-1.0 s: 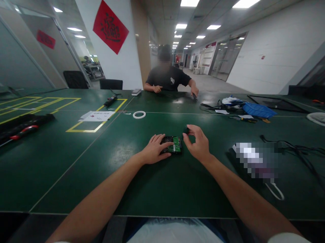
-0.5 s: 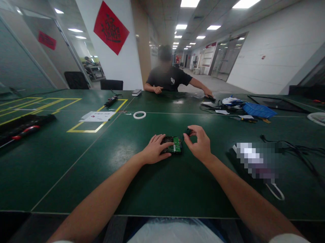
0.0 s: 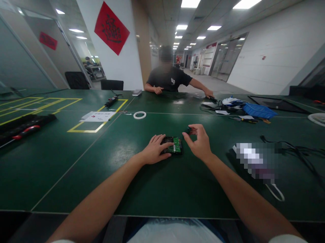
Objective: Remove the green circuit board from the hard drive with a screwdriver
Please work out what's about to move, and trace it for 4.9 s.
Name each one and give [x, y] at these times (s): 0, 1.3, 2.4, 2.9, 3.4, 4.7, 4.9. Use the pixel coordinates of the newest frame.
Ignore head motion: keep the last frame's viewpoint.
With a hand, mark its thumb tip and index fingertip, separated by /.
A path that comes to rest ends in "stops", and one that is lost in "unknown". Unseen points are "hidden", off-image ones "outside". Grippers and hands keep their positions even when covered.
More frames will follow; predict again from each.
left hand: [169, 156]/[174, 144] [169, 156]/[174, 144] [170, 156]/[174, 144] [170, 155]/[174, 144] [176, 157]/[174, 145] [177, 155]/[178, 150] [175, 153]/[177, 149]

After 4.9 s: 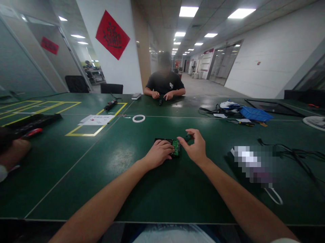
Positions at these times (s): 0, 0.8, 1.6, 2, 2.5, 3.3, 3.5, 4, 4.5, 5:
black hard drive: [166, 148] [166, 147] [167, 147] [166, 145] [166, 145] [167, 146] [167, 147] [174, 149] stops
green circuit board: [175, 148] [176, 146] [177, 147] [176, 146] [176, 146] [176, 146] [177, 148] [180, 154] stops
screwdriver with dark green handle: [187, 138] [200, 142] [196, 146] [197, 144] [196, 143] [197, 143] [196, 142] [195, 144] stops
left hand: [173, 157]/[175, 152] [182, 158]/[176, 152] [181, 156]/[176, 151] [177, 157]/[176, 151] [177, 157]/[177, 149] [177, 157]/[177, 150] [177, 158]/[178, 151] [175, 164]/[181, 156] stops
right hand: [180, 138]/[186, 131] [196, 142]/[197, 142] [192, 147]/[192, 148] [193, 146]/[193, 147] [193, 145]/[193, 145] [191, 146]/[192, 145] [191, 146]/[192, 146] [187, 148]/[187, 148] [185, 151]/[186, 150] [186, 146]/[188, 146]

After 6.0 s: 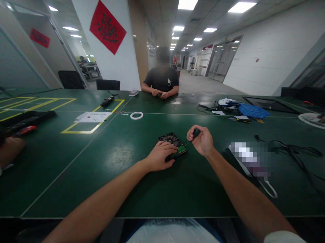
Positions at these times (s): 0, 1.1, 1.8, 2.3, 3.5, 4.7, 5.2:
left hand: [174, 161]/[179, 153] [174, 161]/[179, 152] [173, 162]/[179, 153] [174, 162]/[179, 152] [172, 163]/[173, 149] stops
right hand: [197, 126]/[195, 131] [192, 131]/[187, 136] [193, 129]/[191, 135] [194, 129]/[189, 131] [193, 130]/[191, 132] [192, 132]/[188, 135] [191, 130]/[187, 131]

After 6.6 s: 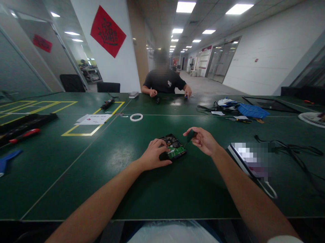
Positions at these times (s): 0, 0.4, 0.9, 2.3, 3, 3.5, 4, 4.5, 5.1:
black hard drive: [172, 147] [171, 147] [172, 147] [172, 147] [172, 147] [172, 143] [171, 137] [170, 140] [177, 142]
green circuit board: [176, 153] [176, 152] [176, 152] [176, 153] [176, 152] [172, 148] [170, 146] [167, 144] [171, 140]
screwdriver with dark green handle: [190, 136] [188, 137] [188, 136] [189, 138] [190, 138] [192, 131] [160, 138] [142, 135] [147, 138]
left hand: [170, 163]/[171, 151] [170, 163]/[171, 151] [170, 163]/[171, 152] [170, 163]/[171, 152] [171, 164]/[171, 151] [164, 154]/[167, 143] [167, 142]/[168, 137] [149, 133]/[148, 134] [157, 138]/[154, 137]
right hand: [192, 128]/[188, 132] [191, 130]/[185, 131] [191, 129]/[186, 128] [190, 131]/[188, 132] [190, 130]/[188, 130] [186, 132]/[188, 129] [167, 140]/[167, 138] [182, 145]/[168, 125] [182, 155]/[183, 136]

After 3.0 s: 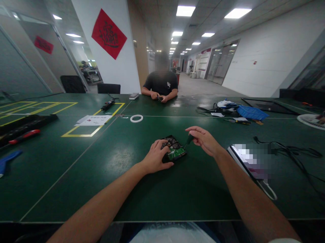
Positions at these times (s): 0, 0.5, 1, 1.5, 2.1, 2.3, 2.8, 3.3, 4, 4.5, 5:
black hard drive: [172, 148] [172, 144] [172, 139] [171, 141] [177, 143] [177, 145] [173, 140] [169, 145] [176, 150] [220, 121] [241, 133]
green circuit board: [176, 153] [172, 149] [169, 147] [167, 145] [171, 141] [171, 142] [168, 134] [165, 136] [171, 136] [216, 114] [235, 125]
screwdriver with dark green handle: [190, 139] [192, 132] [161, 139] [143, 136] [148, 139] [148, 140] [155, 143] [150, 142] [152, 141] [153, 143] [155, 143]
left hand: [172, 165]/[171, 152] [165, 155]/[167, 144] [167, 143]/[168, 138] [149, 134]/[148, 135] [157, 139]/[155, 138] [159, 140]/[155, 143] [165, 142]/[165, 142] [161, 141]/[161, 141] [164, 140]/[164, 140] [163, 144]/[161, 140] [164, 144]/[163, 141]
right hand: [190, 131]/[188, 131] [186, 134]/[188, 131] [167, 141]/[167, 139] [183, 146]/[168, 126] [182, 156]/[183, 137] [181, 157]/[184, 139] [171, 151]/[184, 138] [178, 140]/[179, 143] [184, 138]/[167, 144] [225, 112]/[211, 118] [245, 123]/[237, 129]

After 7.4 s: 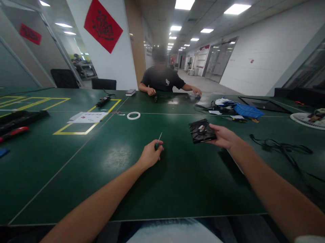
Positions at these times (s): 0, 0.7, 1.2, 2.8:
black hard drive: hidden [174, 148] [171, 147] [168, 144]
screwdriver with dark green handle: [157, 145] [168, 154] [161, 152] [157, 145]
left hand: [163, 145]/[164, 143] [177, 160]/[164, 141] [164, 161]/[164, 137] [162, 155]/[161, 134]

